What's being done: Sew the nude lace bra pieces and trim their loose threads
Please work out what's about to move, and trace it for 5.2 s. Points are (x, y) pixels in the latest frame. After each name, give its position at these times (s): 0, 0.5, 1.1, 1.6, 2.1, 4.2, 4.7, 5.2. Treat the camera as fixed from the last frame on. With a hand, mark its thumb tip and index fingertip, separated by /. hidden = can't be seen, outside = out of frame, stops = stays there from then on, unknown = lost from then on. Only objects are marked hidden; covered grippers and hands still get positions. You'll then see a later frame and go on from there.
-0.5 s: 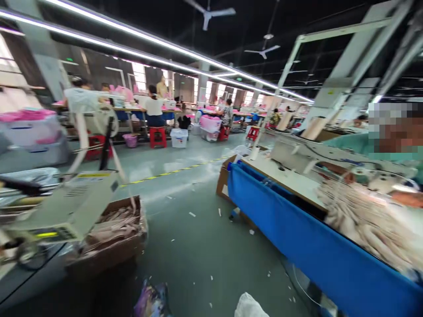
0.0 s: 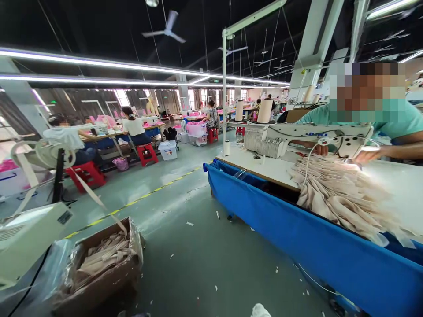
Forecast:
red and yellow scissors: hidden outside hidden hidden hidden hidden outside (197, 301)

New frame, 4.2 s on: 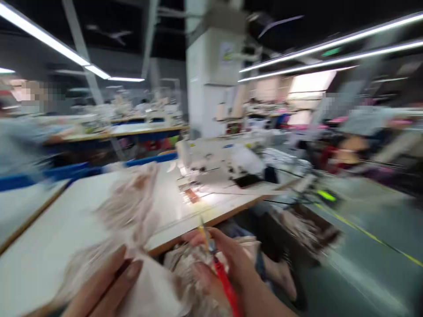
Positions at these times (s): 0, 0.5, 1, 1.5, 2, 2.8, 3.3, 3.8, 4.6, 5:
red and yellow scissors: (217, 264) hidden hidden hidden outside hidden hidden hidden outside outside
nude lace bra piece: (149, 286) hidden hidden hidden hidden hidden hidden hidden outside outside

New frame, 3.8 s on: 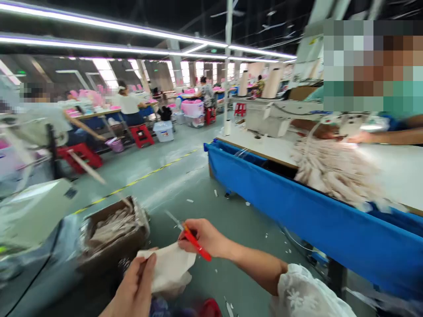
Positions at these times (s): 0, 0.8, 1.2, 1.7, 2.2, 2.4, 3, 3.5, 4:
red and yellow scissors: (189, 235) (150, 257) outside outside outside outside outside outside outside
nude lace bra piece: (171, 269) outside outside outside outside outside outside outside hidden
left hand: (151, 261)/(148, 265) (96, 316)/(107, 311) outside outside outside outside outside outside outside
right hand: (177, 252)/(183, 247) (125, 288)/(142, 267) outside outside outside outside outside outside outside

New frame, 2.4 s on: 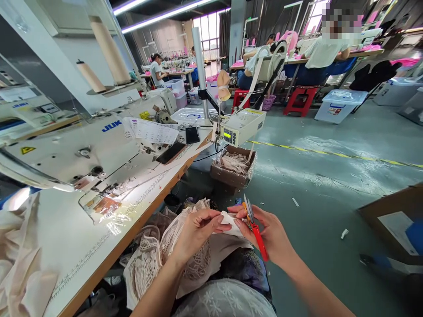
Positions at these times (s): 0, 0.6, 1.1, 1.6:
red and yellow scissors: (254, 226) (270, 225) (266, 223) (272, 218)
left hand: (226, 217)/(226, 219) (229, 210)/(233, 214) (241, 215)/(230, 214) (233, 214)/(228, 215)
right hand: (234, 220)/(238, 222) (248, 215)/(255, 218) (260, 219)/(258, 215) (264, 217)/(279, 216)

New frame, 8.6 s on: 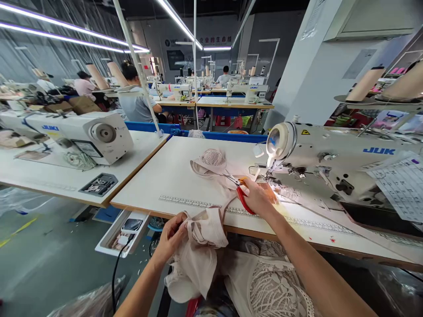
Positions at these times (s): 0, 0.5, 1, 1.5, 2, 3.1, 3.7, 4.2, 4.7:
red and yellow scissors: (239, 189) (252, 219) (243, 215) (208, 215) hidden (204, 231) (202, 231) (184, 235) (208, 116)
nude lace bra piece: (185, 273) (187, 259) (185, 262) (157, 293) (125, 243) (134, 252) (131, 256) (131, 260) (96, 247)
nude lace bra piece: (208, 229) (210, 229) (208, 229) (195, 256) hidden (199, 177) stops
nude lace bra piece: hidden hidden hidden hidden (167, 238) (158, 246) (159, 250) (155, 248) (171, 210)
left hand: (186, 222)/(181, 234) (187, 220)/(183, 231) (184, 219)/(181, 230) (145, 231)/(151, 237) (84, 208)/(86, 208) (110, 210)/(115, 211) (109, 212)/(110, 215) (114, 216)/(116, 222) (102, 211)/(104, 216)
right hand: (236, 192)/(240, 191) (236, 233)/(263, 237) (227, 222)/(252, 226) (187, 240)/(203, 231) unknown

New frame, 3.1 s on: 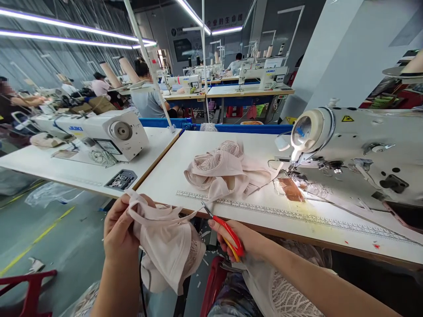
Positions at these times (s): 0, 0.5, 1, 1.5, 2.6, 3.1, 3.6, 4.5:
red and yellow scissors: (223, 229) (222, 228) (205, 234) (233, 105) (258, 241) hidden hidden hidden
nude lace bra piece: (159, 251) (156, 255) (157, 261) (124, 248) (212, 255) hidden hidden hidden
nude lace bra piece: (182, 247) (183, 250) (179, 249) (196, 213) (255, 191) hidden hidden hidden
left hand: (134, 210)/(138, 209) (133, 211)/(134, 213) (138, 218)/(140, 221) (126, 212)/(129, 215) (230, 225)/(220, 233) unknown
right hand: (205, 222)/(222, 244) (208, 220)/(220, 244) (181, 262)/(195, 237) (219, 130)/(227, 125) (235, 244)/(256, 252) unknown

